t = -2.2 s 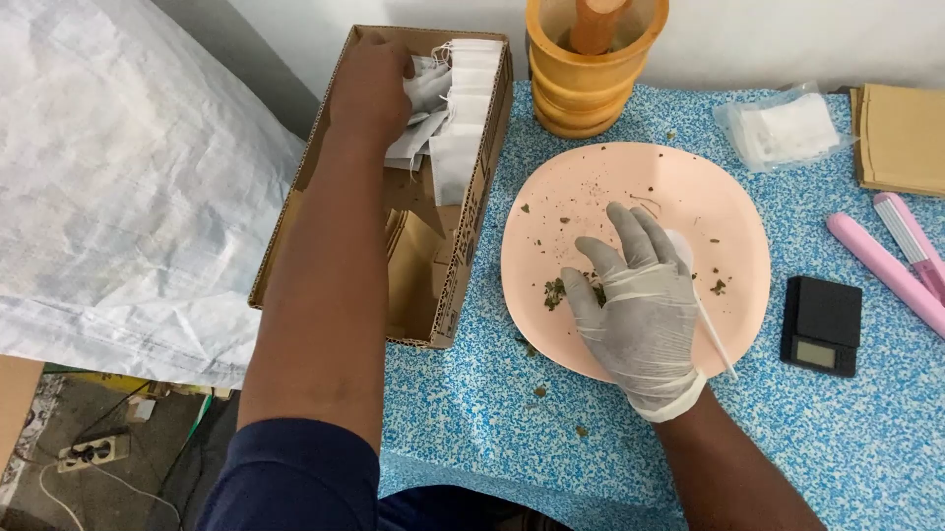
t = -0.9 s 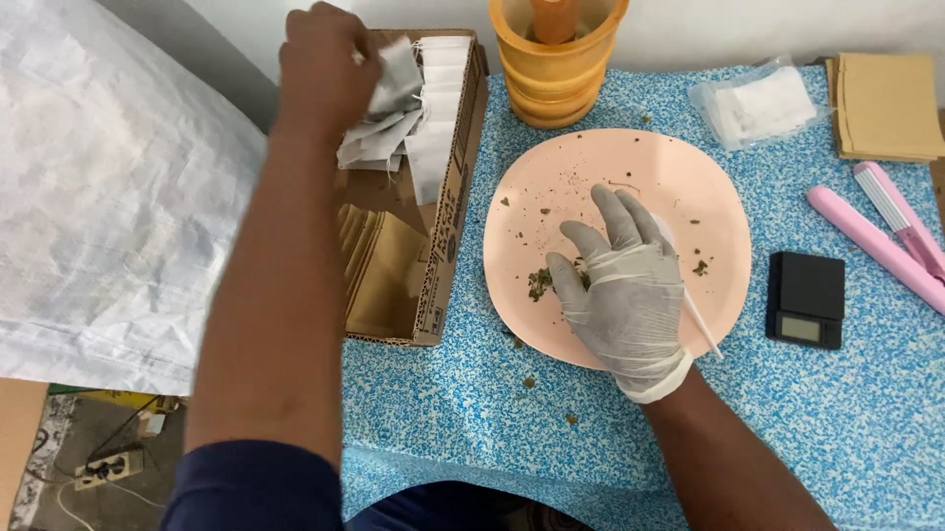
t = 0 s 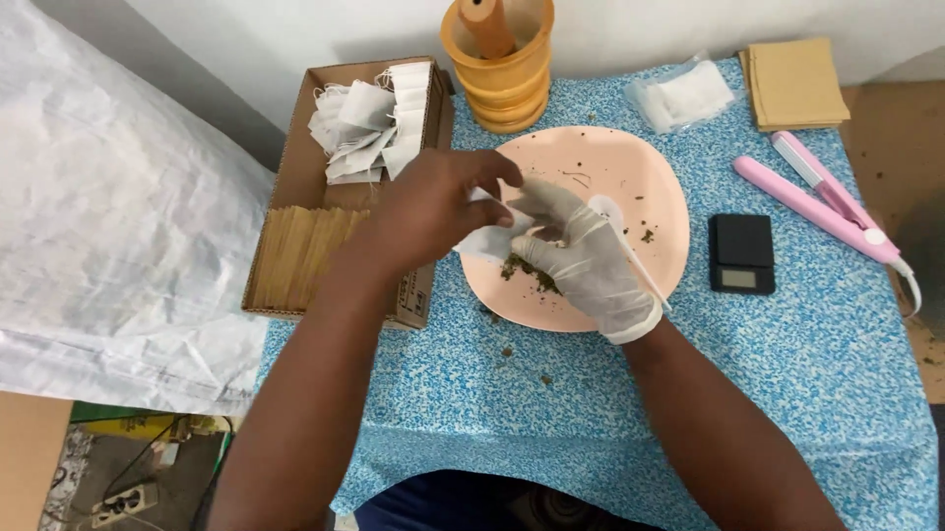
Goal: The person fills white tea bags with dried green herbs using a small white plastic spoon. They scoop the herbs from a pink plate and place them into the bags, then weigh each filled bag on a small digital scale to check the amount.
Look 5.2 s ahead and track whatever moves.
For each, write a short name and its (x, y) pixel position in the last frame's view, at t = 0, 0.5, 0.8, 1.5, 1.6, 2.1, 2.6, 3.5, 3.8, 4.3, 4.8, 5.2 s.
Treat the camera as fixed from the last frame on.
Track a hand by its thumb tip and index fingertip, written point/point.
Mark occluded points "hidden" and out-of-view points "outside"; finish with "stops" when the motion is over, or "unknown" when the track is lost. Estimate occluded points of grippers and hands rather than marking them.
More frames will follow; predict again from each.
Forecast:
white tea bag: (493, 236) (527, 183) (533, 173) (539, 188) (541, 187) (554, 196) stops
left hand: (507, 218)/(519, 183) (515, 192)/(506, 171) (527, 178)/(525, 173) (526, 187)/(534, 177) (527, 188)/(535, 176) (542, 198)/(545, 186) (537, 194)/(545, 183) (540, 193)/(546, 187) stops
right hand: (504, 242)/(515, 187) (525, 209)/(534, 191) (542, 194)/(549, 173) (597, 165)/(606, 136) (641, 158)/(648, 128) (707, 292)/(762, 226) (715, 284)/(760, 231) (802, 286)/(771, 265) (796, 289)/(767, 269) (808, 283)/(792, 247) stops

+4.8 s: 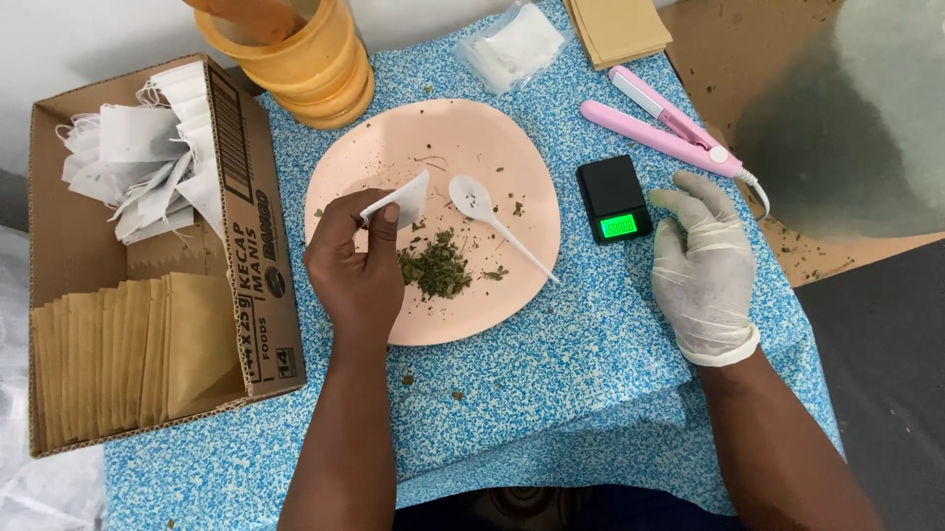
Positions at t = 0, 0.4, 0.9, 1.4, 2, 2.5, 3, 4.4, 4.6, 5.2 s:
white tea bag: (402, 199) (403, 200) (403, 201) (405, 202) (405, 202) (406, 201) (467, 227) (544, 249) (541, 254) (551, 247)
left hand: (385, 205)/(391, 194) (384, 204)/(391, 194) (384, 205)/(388, 193) (384, 207)/(390, 195) (384, 206)/(389, 193) (385, 205)/(391, 193) (446, 230)/(449, 216) (525, 260)/(529, 258) (531, 264)/(522, 262) (547, 299)/(548, 281)
right hand: (672, 224)/(653, 192) (670, 225)/(652, 193) (671, 223)/(654, 193) (670, 223)/(653, 193) (670, 223)/(653, 193) (669, 225)/(652, 194) (615, 235)/(614, 191) (550, 273)/(556, 228) (542, 283)/(548, 233) (554, 281)/(564, 219)

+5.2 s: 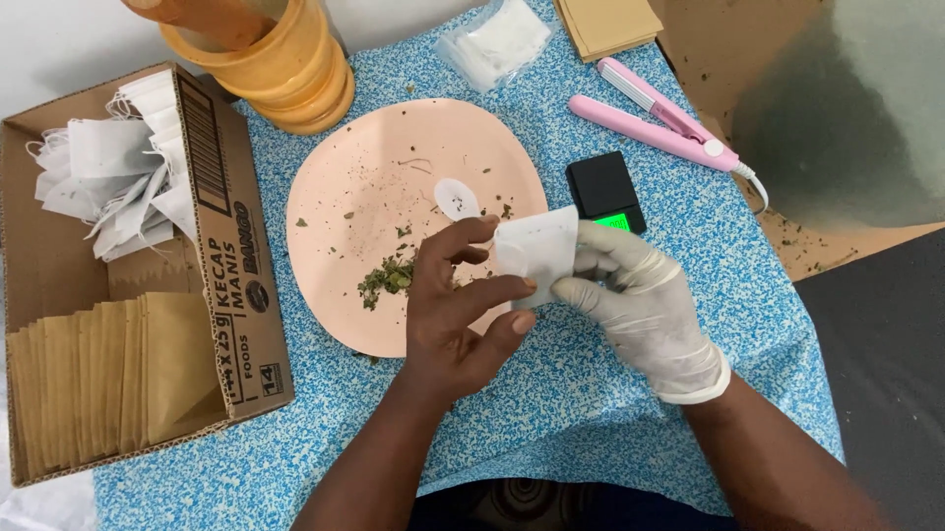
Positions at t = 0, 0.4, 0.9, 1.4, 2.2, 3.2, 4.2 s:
white tea bag: (534, 255) (618, 170) (603, 173) stops
left hand: (528, 313)/(530, 292) (486, 281)/(488, 255) (484, 278)/(482, 251) (473, 269)/(473, 245) (457, 255)/(455, 233) stops
right hand: (539, 290)/(548, 224) (625, 201)/(646, 144) (619, 192)/(643, 144) (654, 166)/(667, 137) (666, 169)/(671, 142) stops

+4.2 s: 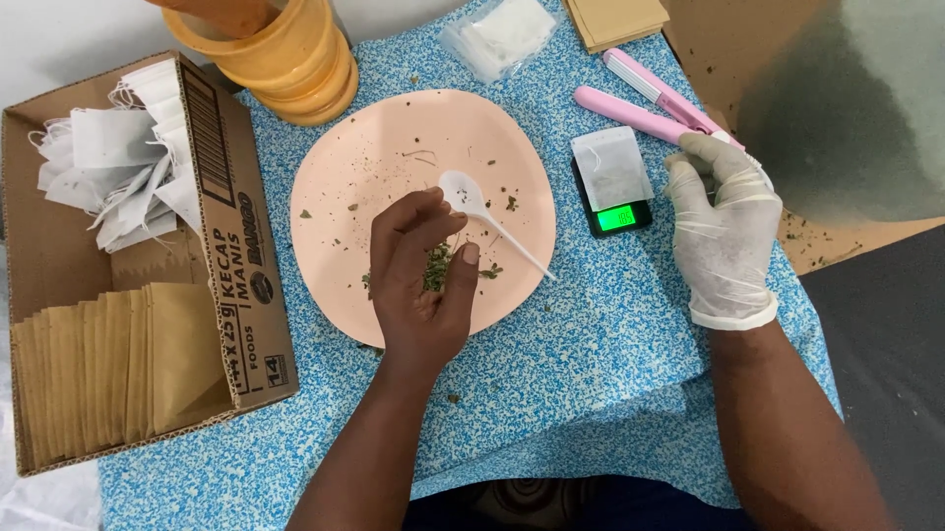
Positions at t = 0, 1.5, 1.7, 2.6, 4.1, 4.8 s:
white tea bag: (611, 168) (611, 168) (610, 168) (529, 223) (358, 208) (384, 213)
small white plastic spoon: (492, 221) (492, 221) (492, 221) (492, 221) (469, 152) (431, 178)
left hand: (466, 248)/(464, 220) (467, 246)/(469, 224) (466, 244)/(469, 224) (530, 272)/(501, 205) (349, 216)/(350, 221) (366, 220)/(365, 183)
right hand: (672, 160)/(679, 133) (645, 181)/(656, 153) (642, 183)/(652, 154) (579, 257)/(598, 209) (489, 138)/(491, 145) (547, 176)/(499, 195)

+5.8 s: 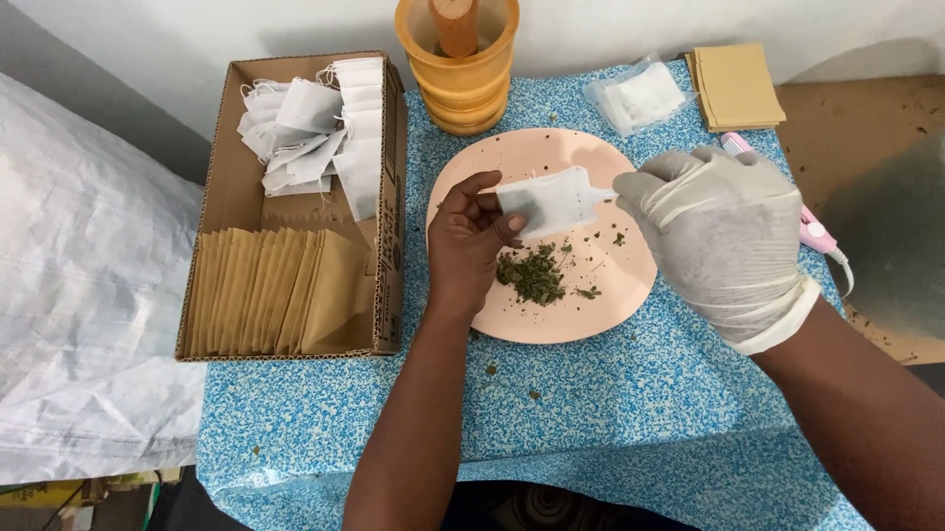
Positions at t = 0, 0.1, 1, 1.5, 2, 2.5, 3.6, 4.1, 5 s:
white tea bag: (545, 204) (551, 207) (552, 216) (551, 211) (547, 206) (541, 208) (535, 210) (531, 212) (500, 196)
small white plastic spoon: (610, 195) (608, 198) (604, 212) (601, 211) (599, 213) (592, 214) (591, 216) (597, 215) (624, 228)
left hand: (521, 219)/(497, 177) (525, 222)/(502, 180) (512, 213)/(514, 195) (513, 211)/(509, 193) (532, 223)/(518, 203) (513, 210)/(507, 199) (501, 207)/(490, 173) (495, 202)/(492, 192) (457, 193)/(457, 185)
right hand: (743, 227)/(721, 201) (652, 194)/(667, 227) (622, 214)/(611, 208) (613, 219)/(607, 204) (608, 222)/(606, 208) (608, 221)/(604, 209) (600, 225)/(598, 214) (607, 225)/(605, 211) (636, 236)/(634, 220)

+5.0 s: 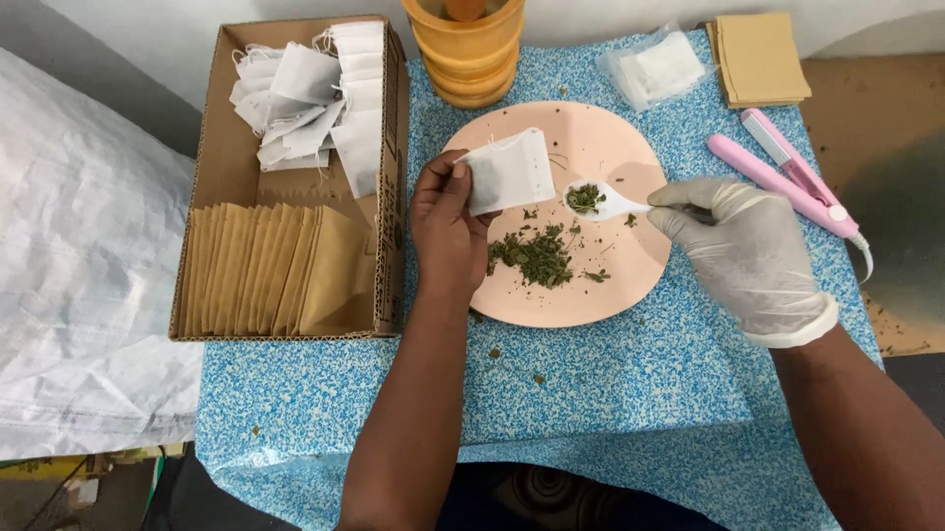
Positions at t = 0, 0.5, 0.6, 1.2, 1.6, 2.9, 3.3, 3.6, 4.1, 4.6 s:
white tea bag: (508, 173) (512, 172) (513, 171) (535, 154) (566, 159) (589, 217) (581, 217) (586, 214) (587, 208) (583, 206)
small white plastic spoon: (639, 208) (603, 238) (602, 236) (590, 243) (579, 253) hidden hidden hidden hidden hidden
left hand: (462, 169)/(462, 160) (460, 167)/(470, 158) (459, 166)/(470, 157) (489, 177)/(489, 171) (530, 194)/(523, 188) (564, 210)/(555, 195) (572, 215)/(554, 177) (543, 194)/(549, 192) (561, 207)/(549, 199) (565, 205)/(555, 198)
right hand: (652, 217)/(650, 200) (625, 242)/(619, 233) (625, 241)/(621, 230) (604, 249)/(608, 241) (587, 202)/(592, 175) (597, 209)/(601, 199) (585, 209)/(589, 196) (601, 202)/(605, 194) stops

